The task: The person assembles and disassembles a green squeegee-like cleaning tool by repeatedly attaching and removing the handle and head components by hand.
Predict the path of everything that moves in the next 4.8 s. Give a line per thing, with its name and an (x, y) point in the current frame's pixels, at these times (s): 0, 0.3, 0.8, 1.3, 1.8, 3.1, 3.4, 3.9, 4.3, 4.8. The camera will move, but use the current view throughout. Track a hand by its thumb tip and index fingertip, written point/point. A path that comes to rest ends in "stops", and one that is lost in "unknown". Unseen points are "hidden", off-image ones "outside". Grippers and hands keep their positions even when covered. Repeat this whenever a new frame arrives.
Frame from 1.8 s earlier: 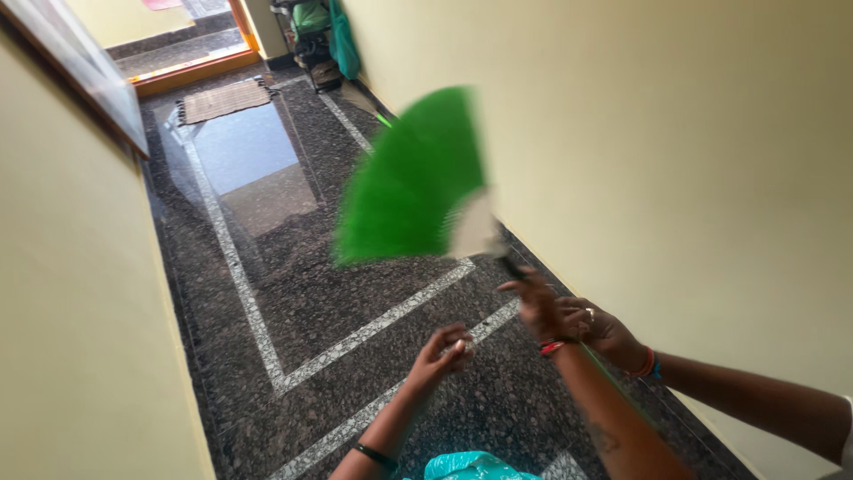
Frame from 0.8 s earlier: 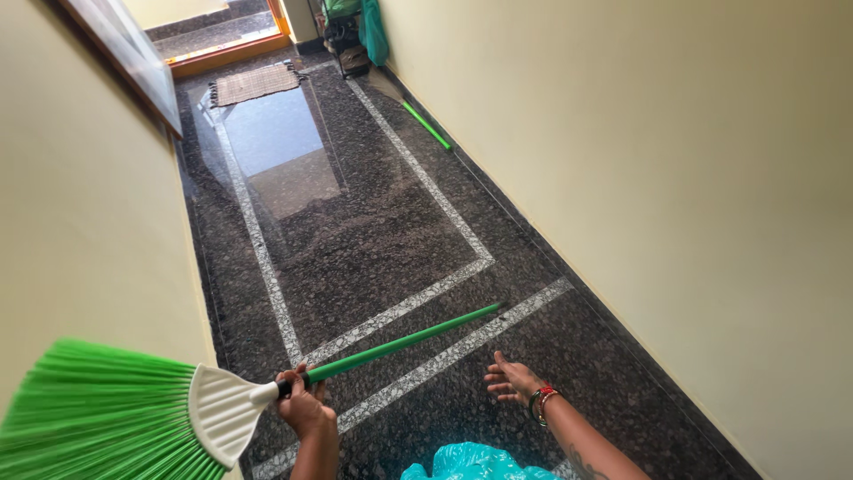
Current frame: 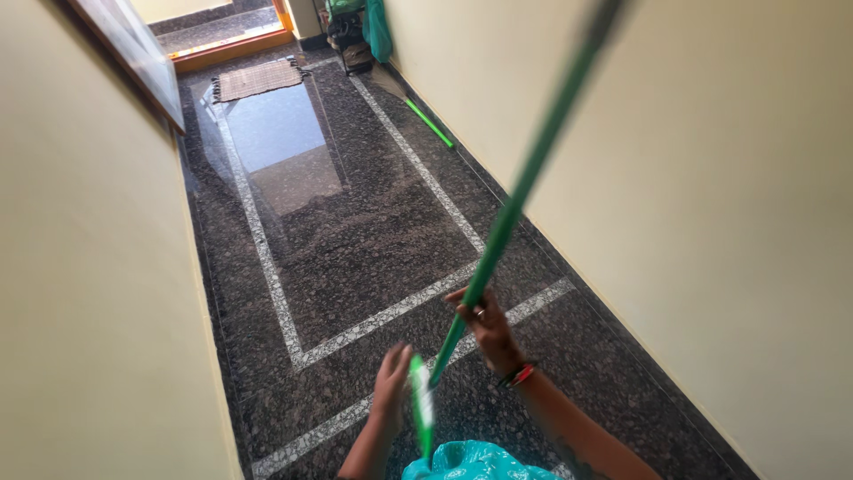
green fan-head broom with long handle: (477, 287) (413, 314) (457, 338) (433, 347) (398, 323) (413, 292) (433, 262) (384, 337) (410, 316) (368, 233)
left hand: (408, 352)/(403, 345) (439, 304)/(433, 277) (490, 330)/(478, 340) (497, 346)/(490, 329) (466, 327)/(448, 323) (442, 310)/(438, 298) (454, 259)/(446, 254) (445, 336)/(447, 317) (463, 297)/(457, 287) (412, 247)/(413, 234)
right hand: (458, 306)/(455, 296) (432, 337)/(432, 318) (442, 354)/(448, 350) (444, 353)/(440, 349) (424, 331)/(413, 329) (410, 311)/(405, 308) (421, 236)/(407, 244) (401, 320)/(390, 325) (437, 309)/(439, 305) (386, 252)/(368, 244)

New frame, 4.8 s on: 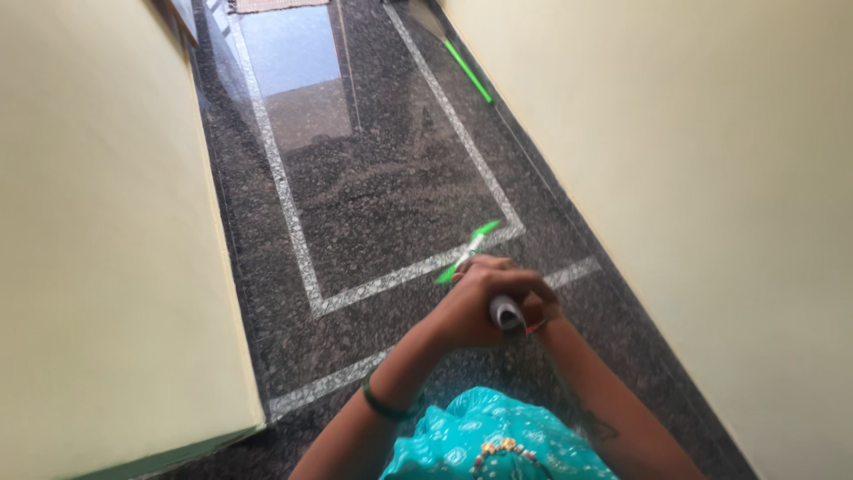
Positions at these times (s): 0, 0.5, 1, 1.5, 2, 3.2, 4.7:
green fan-head broom with long handle: (480, 269) (420, 323) (433, 346) (468, 309) (496, 213) (462, 71) outside
left hand: (537, 318)/(544, 303) (457, 363)/(477, 350) (451, 405)/(456, 392) (531, 352)/(553, 313) (552, 240)/(572, 213) (414, 88)/(412, 82) (372, 128)/(374, 132)
right hand: (489, 288)/(470, 270) (435, 332)/(429, 322) (435, 356)/(433, 343) (475, 312)/(463, 299) (507, 228)/(495, 218) (448, 70)/(451, 77) outside

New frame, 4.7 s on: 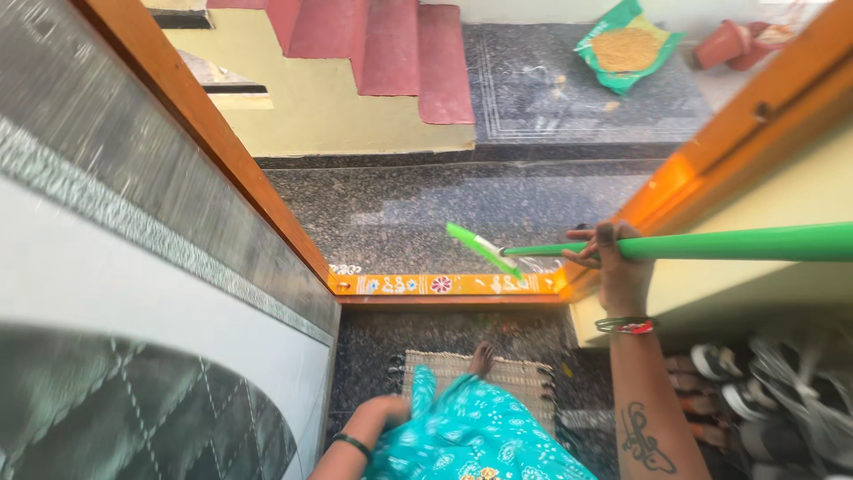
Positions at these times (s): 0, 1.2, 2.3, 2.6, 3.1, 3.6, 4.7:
green fan-head broom with long handle: (610, 248) (599, 107) (631, 32) (628, 45) (579, 122) (574, 59) (629, 74)
left hand: (405, 425)/(408, 420) (501, 259)/(500, 266) (516, 203)/(516, 217) (537, 198)/(534, 210) (587, 76)/(580, 44) (607, 20)/(601, 25) (644, 41)/(650, 40)
right hand: (603, 226)/(595, 239) (585, 96)/(583, 113) (624, 15)/(621, 34) (617, 34)/(615, 46) (578, 111)/(575, 115) (556, 105)/(555, 98) (607, 116)/(607, 106)

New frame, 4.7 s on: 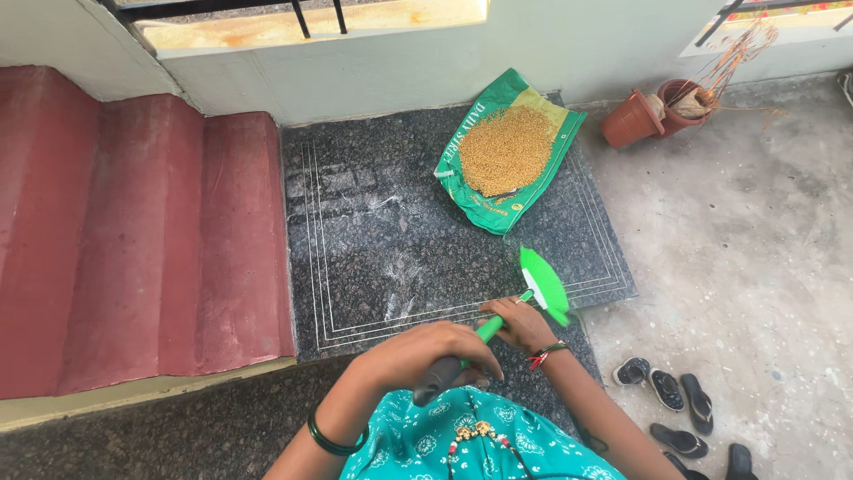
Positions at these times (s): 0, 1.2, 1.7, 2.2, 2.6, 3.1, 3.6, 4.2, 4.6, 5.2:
green fan-head broom with long handle: (496, 323) (399, 294) (357, 305) (406, 311) (445, 324) (354, 313) (331, 361) (439, 367) (463, 370) (373, 366)
left hand: (480, 387)/(493, 377) (435, 366)/(430, 357) (343, 296)/(348, 294) (375, 307)/(381, 306) (405, 349)/(407, 340) outside/(351, 443) (374, 433)/(358, 410) (415, 401)/(415, 394) (442, 448)/(445, 423) outside/(435, 445)
right hand: (486, 326)/(485, 309) (409, 302)/(388, 288) (363, 321)/(354, 296) (409, 323)/(408, 314) (448, 323)/(464, 327) (353, 308)/(374, 307) (338, 357)/(334, 357) (439, 369)/(446, 363) (456, 357)/(475, 360) (366, 368)/(376, 357)

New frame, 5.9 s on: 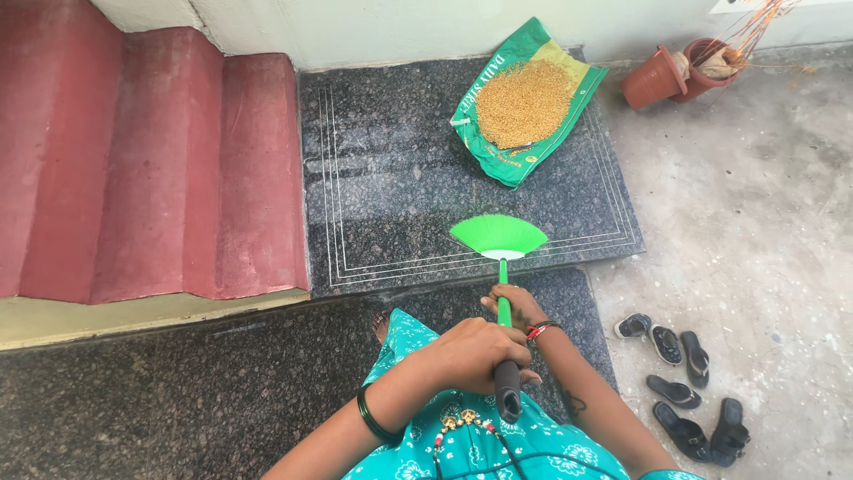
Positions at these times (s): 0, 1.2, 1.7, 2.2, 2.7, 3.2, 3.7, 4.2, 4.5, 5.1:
green fan-head broom with long handle: (504, 305) (474, 295) (515, 316) (499, 298) (500, 308) (551, 284) (491, 272) (508, 280) (527, 276) (548, 280)
left hand: (535, 388)/(514, 374) (536, 423)/(510, 399) (513, 375)/(503, 362) (532, 467)/(485, 418) (521, 335)/(508, 312) (544, 318)/(537, 300) (587, 393)/(594, 356) (541, 317)/(547, 294) (537, 301)/(542, 283) (570, 326)/(577, 289)
right hand: (489, 293)/(500, 301) (447, 281)/(465, 290) (498, 304)/(515, 314) (472, 283)/(488, 297) (458, 309)/(465, 307) (541, 274)/(555, 281) (494, 322)/(492, 311) (493, 282)/(490, 267) (518, 283)/(512, 268) (541, 272)/(549, 268)

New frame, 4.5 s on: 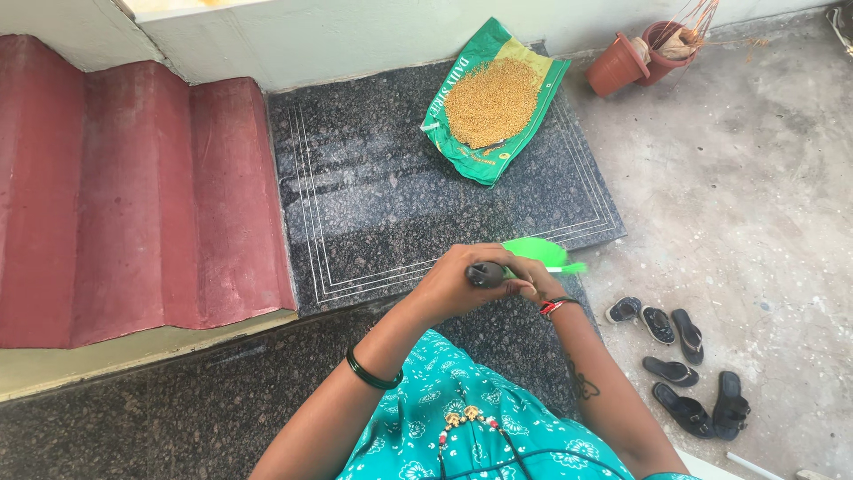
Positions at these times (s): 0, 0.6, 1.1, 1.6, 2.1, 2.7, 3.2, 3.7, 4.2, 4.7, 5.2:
green fan-head broom with long handle: (513, 271) (531, 273) (451, 290) (391, 323) (418, 253) (364, 316) (435, 245) (364, 246) (427, 228) (362, 232) (434, 199)
left hand: (519, 294)/(523, 275) (545, 313)/(549, 276) (492, 332)/(489, 306) (462, 353)/(454, 302) (419, 263)/(413, 234) (413, 342)/(405, 271) (417, 252)/(419, 227) (411, 244)/(421, 195) (377, 190)/(374, 168) (403, 149)/(380, 102) (398, 148)/(386, 128)
right hand: (509, 280)/(501, 266) (528, 266)/(535, 261) (431, 295)/(426, 277) (453, 265)/(441, 248) (433, 265)/(429, 247) (374, 306)/(365, 285) (433, 244)/(426, 229) (363, 273)/(357, 244) (437, 240)/(445, 224) (368, 264)/(368, 259) (439, 215)/(451, 200)

